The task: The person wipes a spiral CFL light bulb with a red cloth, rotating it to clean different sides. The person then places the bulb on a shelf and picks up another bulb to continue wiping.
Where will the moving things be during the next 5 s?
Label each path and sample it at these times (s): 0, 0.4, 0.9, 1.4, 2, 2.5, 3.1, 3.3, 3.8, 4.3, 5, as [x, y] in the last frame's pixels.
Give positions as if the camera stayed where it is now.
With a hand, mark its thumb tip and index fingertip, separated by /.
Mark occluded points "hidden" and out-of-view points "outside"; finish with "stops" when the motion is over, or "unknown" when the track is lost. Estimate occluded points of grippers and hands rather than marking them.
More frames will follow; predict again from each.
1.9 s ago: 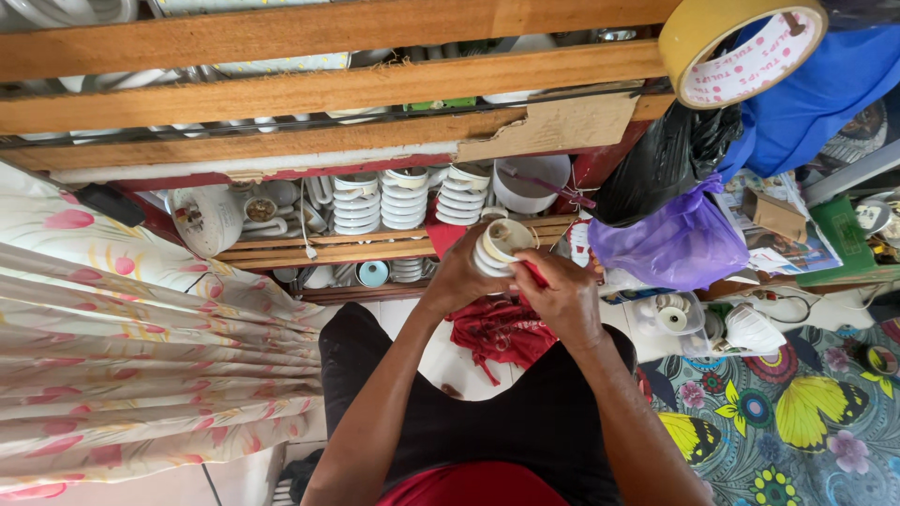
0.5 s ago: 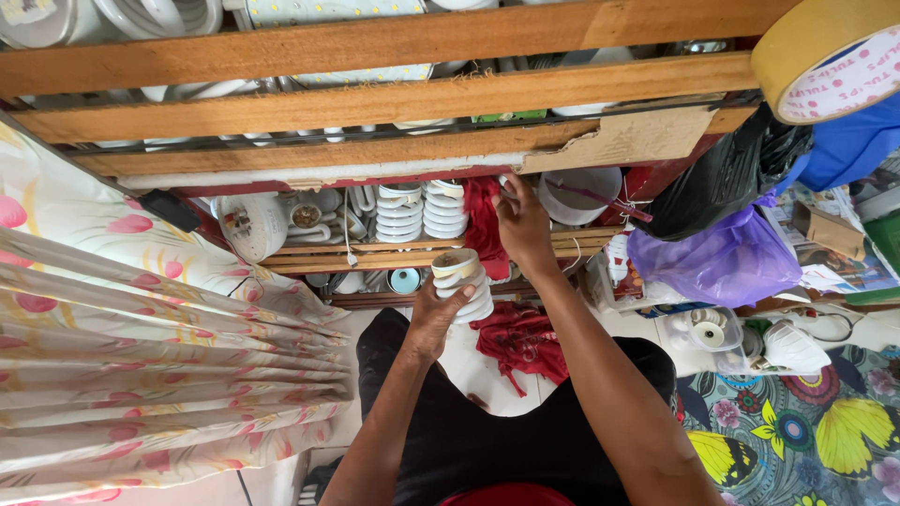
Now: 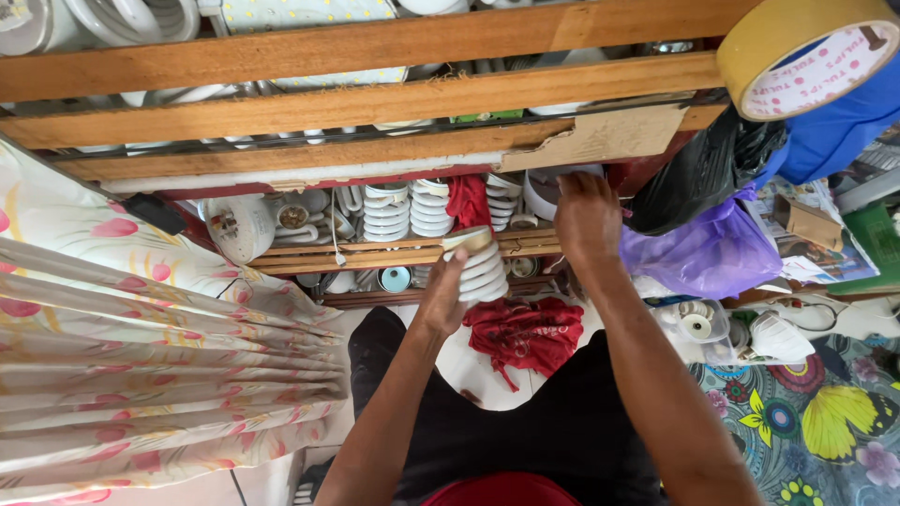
white spiral CFL bulb: [478, 266] [502, 249] [521, 212] [523, 210] [532, 208] [519, 241] [523, 258] [519, 264] [520, 265] [524, 269] [528, 293]
purple toothbrush: hidden hidden hidden [557, 204] [570, 202] [549, 245] [554, 255] [549, 262] [545, 266] [537, 275] [540, 287]
left hand: [473, 250]/[470, 240] [493, 222]/[499, 222] [518, 179]/[522, 189] [511, 187]/[506, 203] [521, 184]/[513, 201] [508, 217]/[495, 227] [511, 229]/[513, 233] [510, 229]/[516, 238] [510, 234]/[513, 245] [517, 228]/[522, 251] [526, 246]/[532, 271]
right hand: [562, 189]/[558, 180] [574, 193]/[572, 204] [583, 201]/[585, 182] [579, 234]/[565, 207] [582, 229]/[570, 206] [561, 271]/[545, 239] [571, 289]/[561, 261] [567, 295]/[553, 266] [566, 300]/[551, 273] [550, 286]/[543, 279] [549, 282]/[547, 287]

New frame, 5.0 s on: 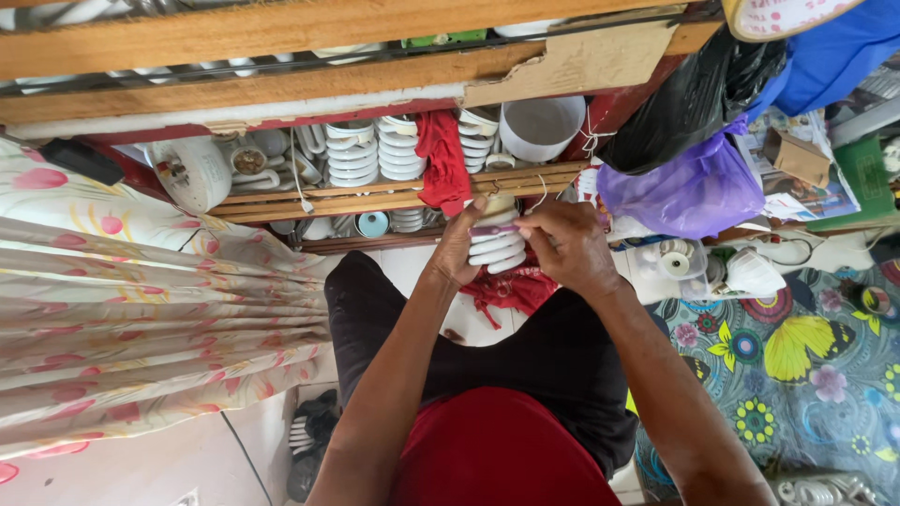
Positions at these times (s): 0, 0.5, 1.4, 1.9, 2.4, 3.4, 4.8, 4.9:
white spiral CFL bulb: [496, 236] [488, 233] [495, 247] [493, 243] [495, 252] [493, 256] [486, 240] [490, 242]
purple toothbrush: [512, 229] [515, 217] [516, 221] [511, 225] [528, 226] [544, 226] [540, 216] [514, 224]
left hand: [494, 186]/[501, 213] [480, 191]/[462, 230] [492, 200]/[472, 234] [500, 196]/[487, 231] [505, 213]/[501, 239] [498, 208]/[494, 236] [486, 203]/[505, 222] [493, 199]/[513, 217]
right hand: [521, 224]/[518, 229] [524, 216]/[519, 214] [526, 224]/[522, 220] [517, 224]/[512, 220] [538, 230]/[531, 227] [550, 229]/[544, 222] [552, 218]/[546, 214] [524, 225]/[518, 221]

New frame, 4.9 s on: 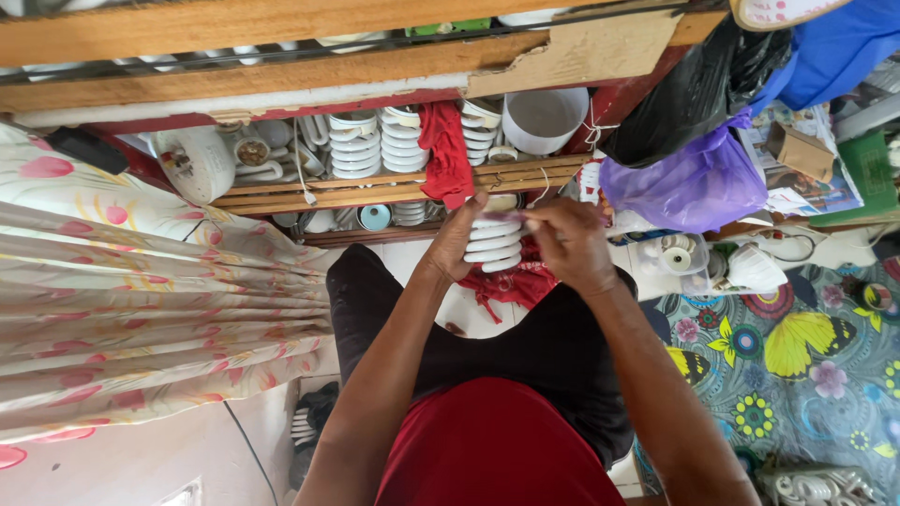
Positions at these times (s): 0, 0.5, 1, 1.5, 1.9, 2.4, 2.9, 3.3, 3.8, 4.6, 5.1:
purple toothbrush: [517, 218] [538, 206] [542, 197] [539, 206] [522, 215] [532, 207] [542, 207] [513, 215] [516, 212] [521, 214] [547, 217]
left hand: [497, 192]/[516, 210] [491, 189]/[498, 213] [493, 179]/[502, 199] [494, 189]/[508, 204] [498, 181]/[508, 204] [494, 179]/[499, 213] [487, 182]/[494, 216] [495, 181]/[479, 228] [493, 180]/[491, 222] [498, 191]/[520, 209] [505, 185]/[524, 204]
right hand: [528, 219]/[522, 214] [551, 209]/[544, 205] [550, 204]/[545, 197] [550, 212]/[544, 207] [537, 218]/[528, 215] [545, 210]/[538, 208] [549, 210]/[541, 204] [523, 212]/[519, 212] [531, 216]/[523, 215] [532, 221]/[523, 218] [559, 219]/[551, 212]

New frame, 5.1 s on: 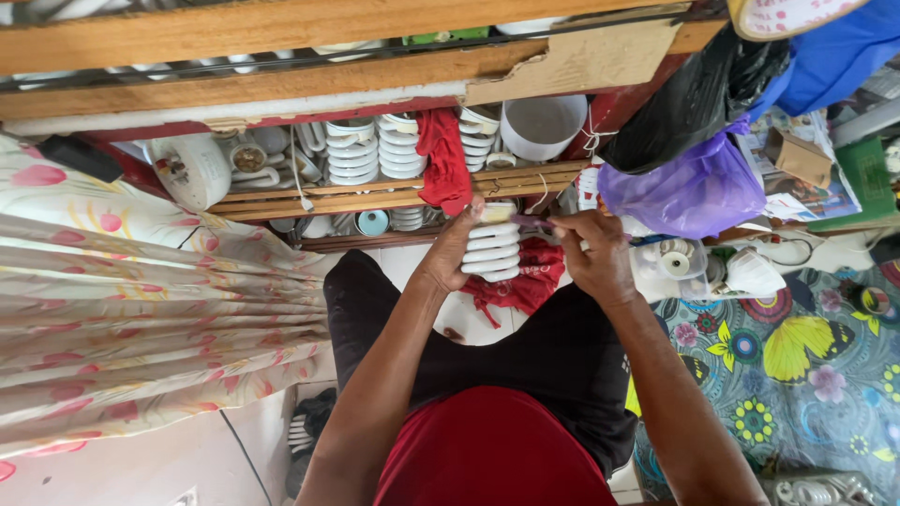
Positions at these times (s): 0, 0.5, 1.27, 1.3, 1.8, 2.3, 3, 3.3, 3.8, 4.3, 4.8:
white spiral CFL bulb: [492, 243] [494, 248] [490, 247] [493, 247] [487, 237] [483, 233] [491, 233] [489, 237] [485, 233] stops
purple toothbrush: [544, 224] [531, 226] [514, 229] [507, 232] [529, 229] [535, 228] [506, 243] [514, 244] [508, 252] [533, 245] [525, 250]
left hand: [502, 193]/[521, 211] [495, 204]/[510, 223] [495, 196]/[508, 219] [496, 197]/[508, 221] [488, 199]/[500, 223] [478, 182]/[494, 215] [490, 190]/[499, 207] [492, 191]/[500, 213] [485, 182]/[495, 207] [472, 180]/[483, 211] [472, 185]/[482, 211]
right hand: [556, 226]/[547, 219] [540, 226]/[535, 222] [527, 233]/[518, 229] [519, 234]/[509, 232] [537, 233]/[527, 230] [542, 234]/[535, 231] [515, 246]/[509, 247] [522, 247]/[516, 245] [520, 255]/[513, 251] [540, 248]/[535, 245] [533, 255]/[524, 250]

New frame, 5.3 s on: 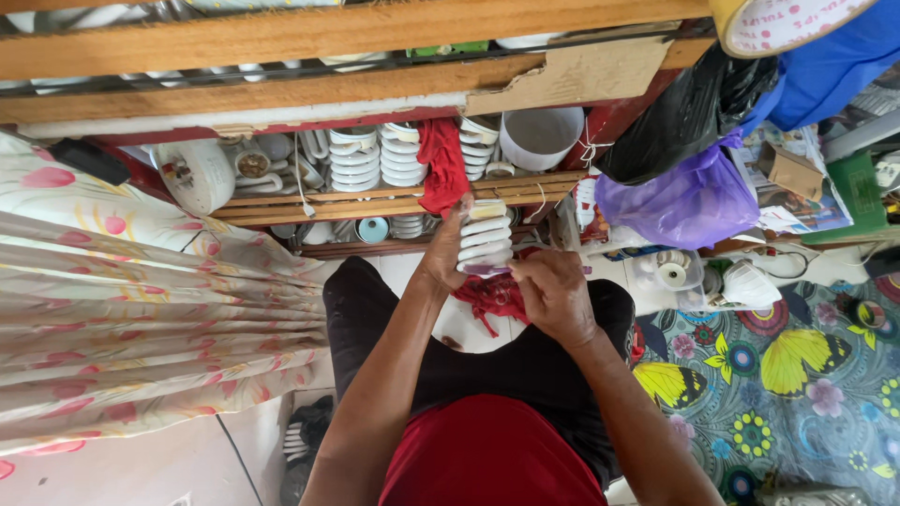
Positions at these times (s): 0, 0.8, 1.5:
purple toothbrush: [503, 268] [502, 263] [531, 248]
left hand: [476, 181]/[490, 213] [478, 184]/[496, 211] [475, 208]/[474, 215]
right hand: [516, 270]/[508, 267] [517, 263]/[511, 263] [542, 257]/[533, 254]

